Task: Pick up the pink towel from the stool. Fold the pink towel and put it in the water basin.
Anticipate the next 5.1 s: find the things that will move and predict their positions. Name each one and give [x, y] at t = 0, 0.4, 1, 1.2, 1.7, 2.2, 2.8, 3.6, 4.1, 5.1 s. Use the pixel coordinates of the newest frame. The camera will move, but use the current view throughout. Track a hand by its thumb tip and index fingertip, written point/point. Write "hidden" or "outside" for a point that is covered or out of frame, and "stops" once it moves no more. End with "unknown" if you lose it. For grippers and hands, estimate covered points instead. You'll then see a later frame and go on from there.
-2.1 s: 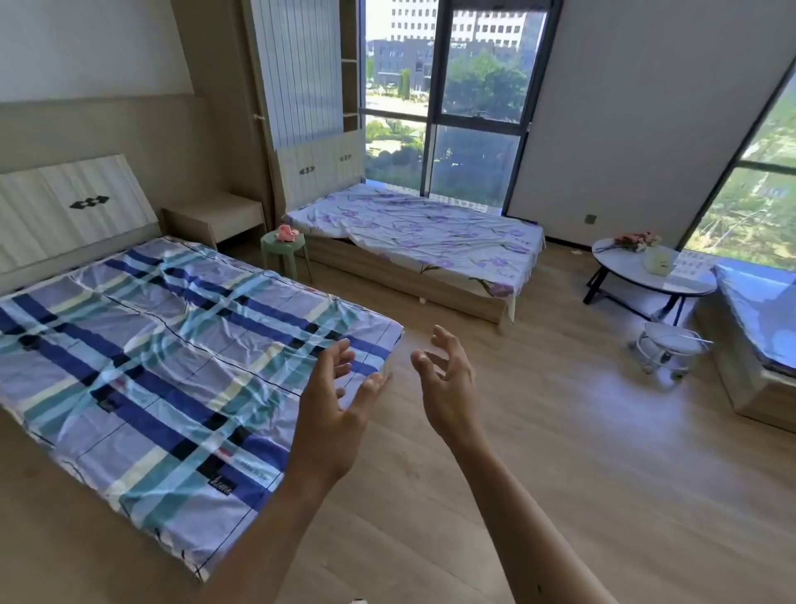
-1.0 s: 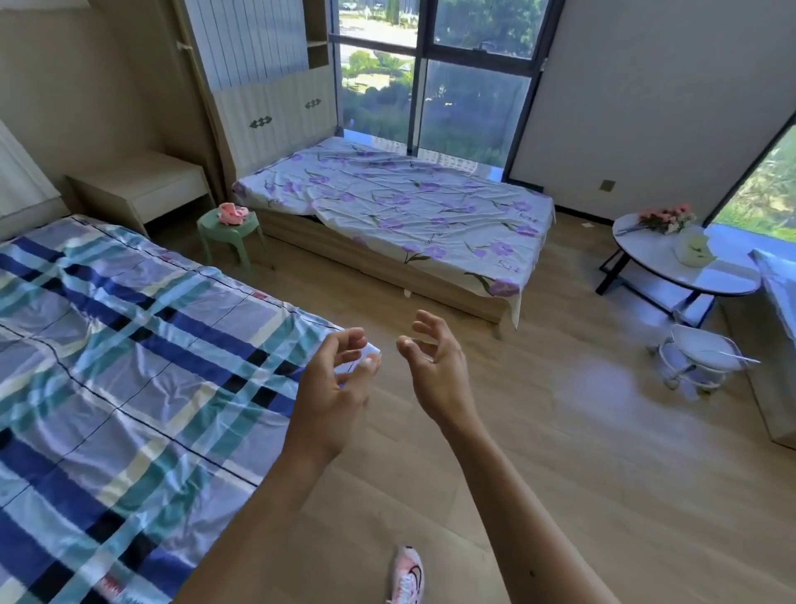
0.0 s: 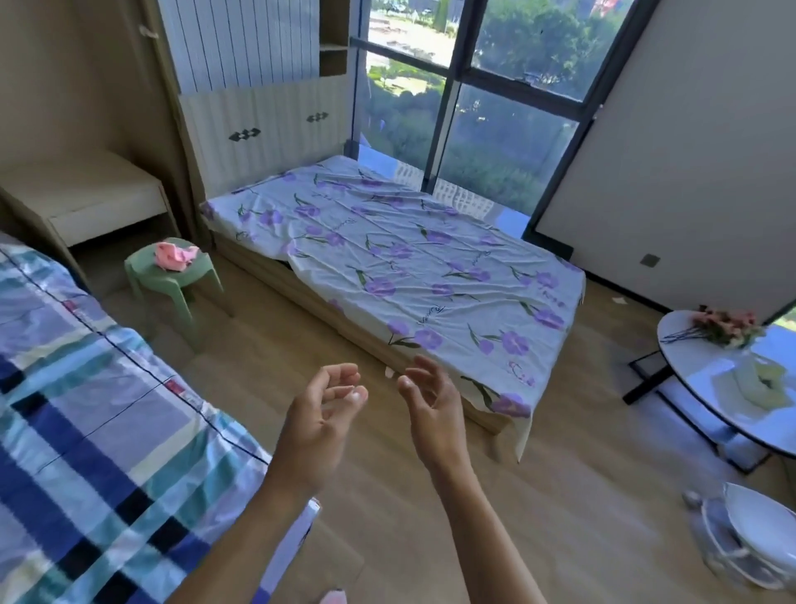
pink towel: [175, 255] [175, 255] [175, 255] [175, 255] [175, 255] [175, 255] [170, 254] [64, 188] [34, 180] [479, 316]
left hand: [362, 391]/[364, 372] [388, 283]/[386, 277] [310, 200]/[308, 199] [255, 176]/[253, 177] [166, 165]/[166, 164] [129, 167]/[128, 173] [108, 188]/[108, 194] [43, 164]/[39, 167] [13, 159]/outside [500, 308]/[501, 304]
right hand: [401, 376]/[411, 353] [409, 282]/[413, 275] [327, 209]/[324, 206] [271, 186]/[269, 183] [184, 175]/[183, 175] [156, 213]/[157, 216] [170, 252]/[171, 255] [52, 168]/[44, 163] [5, 144]/outside [461, 375]/[471, 370]

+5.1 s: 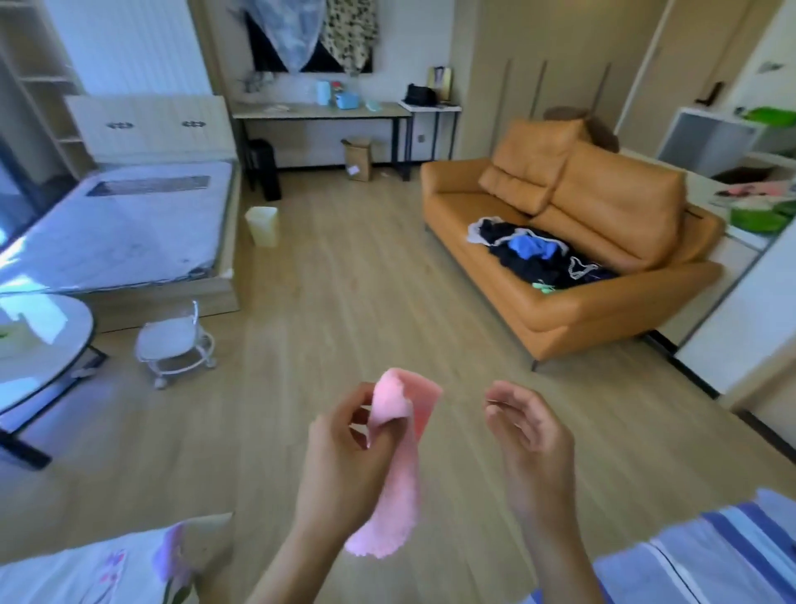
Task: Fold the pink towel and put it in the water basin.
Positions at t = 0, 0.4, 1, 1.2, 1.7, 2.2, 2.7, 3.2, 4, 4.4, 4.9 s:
pink towel: [398, 455] [308, 302] [286, 190] [285, 176] [291, 120] [309, 105] [323, 98] [331, 85] [338, 79] [334, 72] [324, 71]
left hand: [403, 415]/[408, 410] [301, 276]/[303, 272] [278, 170]/[280, 172] [280, 154]/[280, 158] [288, 107]/[289, 104] [305, 93]/[306, 95] [321, 85]/[321, 88] [329, 75]/[329, 76] [336, 69]/[336, 72] [332, 63]/[332, 66] [322, 64]/[323, 64]
right hand: [485, 411]/[488, 395] [372, 274]/[371, 262] [327, 188]/[325, 180] [321, 169]/[320, 161] [315, 118]/[314, 112] [323, 100]/[323, 96] [338, 86]/[339, 89] [349, 80]/[349, 81] [352, 74]/[352, 73] [341, 65]/[341, 66] [333, 67]/[333, 67]

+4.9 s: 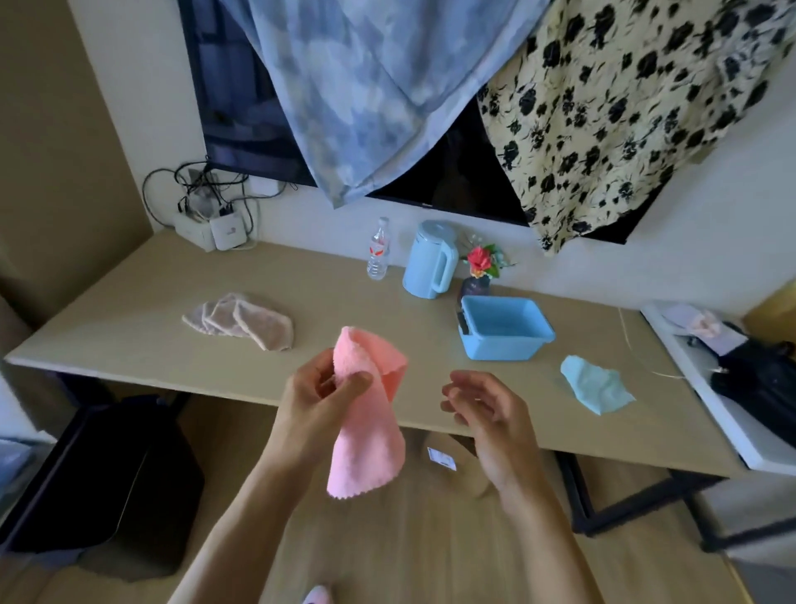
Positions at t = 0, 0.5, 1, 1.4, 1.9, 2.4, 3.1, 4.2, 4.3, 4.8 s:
pink towel: [369, 413] [381, 291] [386, 235] [379, 240] [384, 230] [394, 250] [369, 341] stops
left hand: [365, 379]/[376, 371] [376, 266]/[383, 264] [371, 218]/[376, 207] [382, 199]/[377, 215] [379, 185]/[367, 199] [351, 216]/[345, 219] [323, 337]/[323, 335] [331, 318]/[327, 326] [334, 319]/[329, 326] [357, 347]/[358, 334]
right hand: [451, 388]/[447, 378] [396, 268]/[399, 266] [397, 215]/[390, 223] [393, 226]/[387, 222] [435, 251]/[429, 245] [447, 248]/[443, 246] [418, 372]/[416, 370] [418, 337]/[420, 342] [420, 337]/[422, 342] [384, 340]/[395, 327]

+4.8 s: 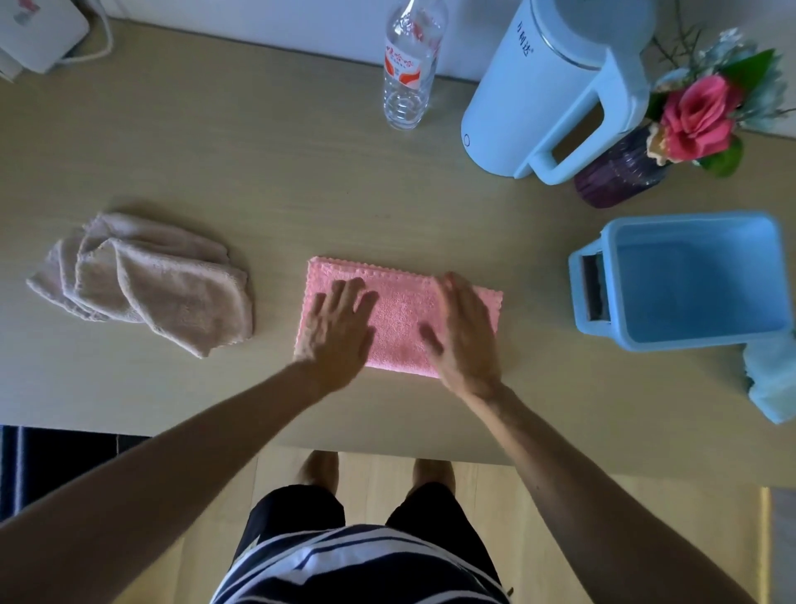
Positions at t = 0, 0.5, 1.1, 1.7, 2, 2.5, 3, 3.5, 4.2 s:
pink towel: [398, 318] [407, 310] [401, 312] [420, 334] [422, 324] [419, 320] [419, 319] [428, 322] [498, 294]
left hand: [369, 326]/[369, 294] [386, 316]/[398, 257] [364, 426]/[383, 359] [397, 341]/[390, 338] [383, 330]/[379, 294] [373, 319]/[366, 284] [411, 332]/[421, 293] [420, 316]/[416, 266] [491, 303]/[487, 271]
right hand: [419, 319]/[441, 279] [431, 385]/[460, 338] [434, 380]/[430, 369] [444, 358]/[444, 343] [461, 311]/[466, 323] [460, 299]/[467, 310] [420, 329]/[441, 287] [427, 345]/[469, 305] [514, 330]/[593, 289]

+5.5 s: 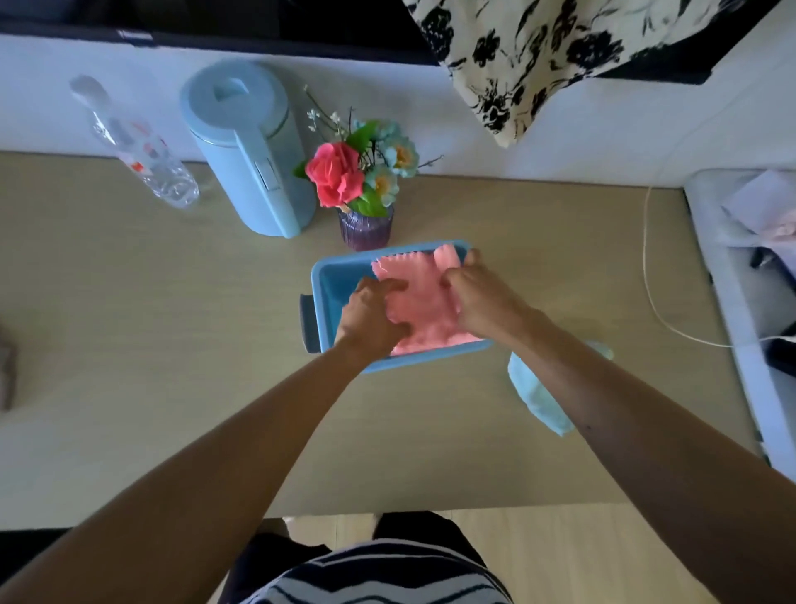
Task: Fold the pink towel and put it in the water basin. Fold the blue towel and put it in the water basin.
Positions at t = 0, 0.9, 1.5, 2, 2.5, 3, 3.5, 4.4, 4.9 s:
pink towel: [423, 300] [417, 317] [422, 312] [416, 314] stops
light blue towel: [545, 392] [545, 392] [545, 392] [567, 377] [540, 377] [349, 377] [13, 329] outside outside
left hand: [411, 328]/[406, 285] [408, 342]/[397, 301] [415, 324]/[400, 282] [514, 382]/[500, 349] [487, 401]/[477, 367] [314, 343]/[326, 299] outside outside outside
right hand: [469, 300]/[450, 275] [444, 310]/[431, 291] [438, 291]/[446, 261] [512, 409]/[547, 386] [542, 388]/[557, 381] [326, 388]/[319, 312] outside [34, 249]/[25, 231] [104, 283]/[94, 271]

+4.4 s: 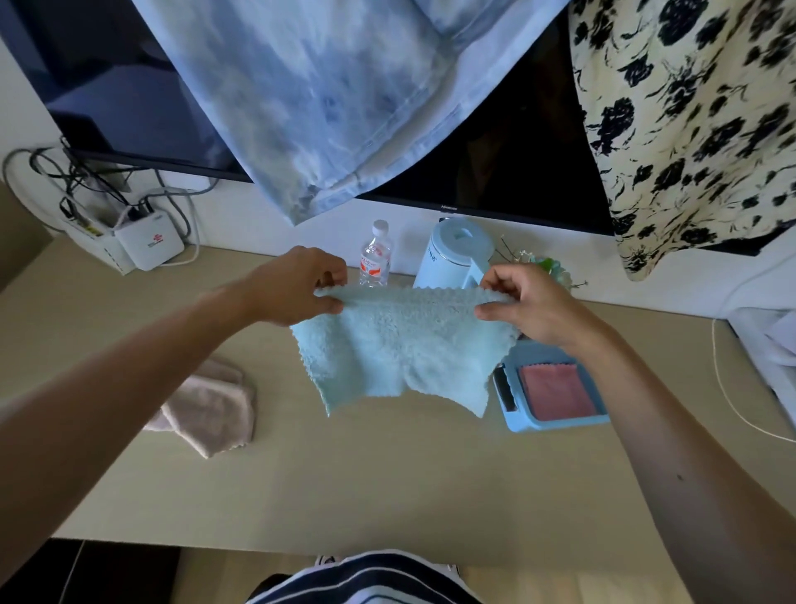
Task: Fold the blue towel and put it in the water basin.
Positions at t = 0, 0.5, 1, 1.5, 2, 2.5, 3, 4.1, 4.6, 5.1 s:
light blue towel: [404, 342] [395, 320] [372, 440] [374, 440] [377, 439] [378, 433] [387, 423] stops
left hand: [338, 306]/[339, 289] [313, 305]/[315, 300] [308, 459]/[308, 457] [327, 407]/[328, 405] [330, 397]/[327, 396] [373, 471]/[361, 437] [366, 437]/[390, 399] [371, 428]/[365, 436] [354, 432]/[348, 412] [380, 450]/[375, 406]
right hand: [471, 313]/[486, 303] [479, 336]/[488, 328] [441, 475]/[443, 470] [442, 428]/[443, 430] [448, 420]/[450, 421] [394, 470]/[400, 433] [411, 517]/[399, 472] [409, 425]/[416, 437] [401, 406]/[416, 413] [394, 450]/[412, 413]

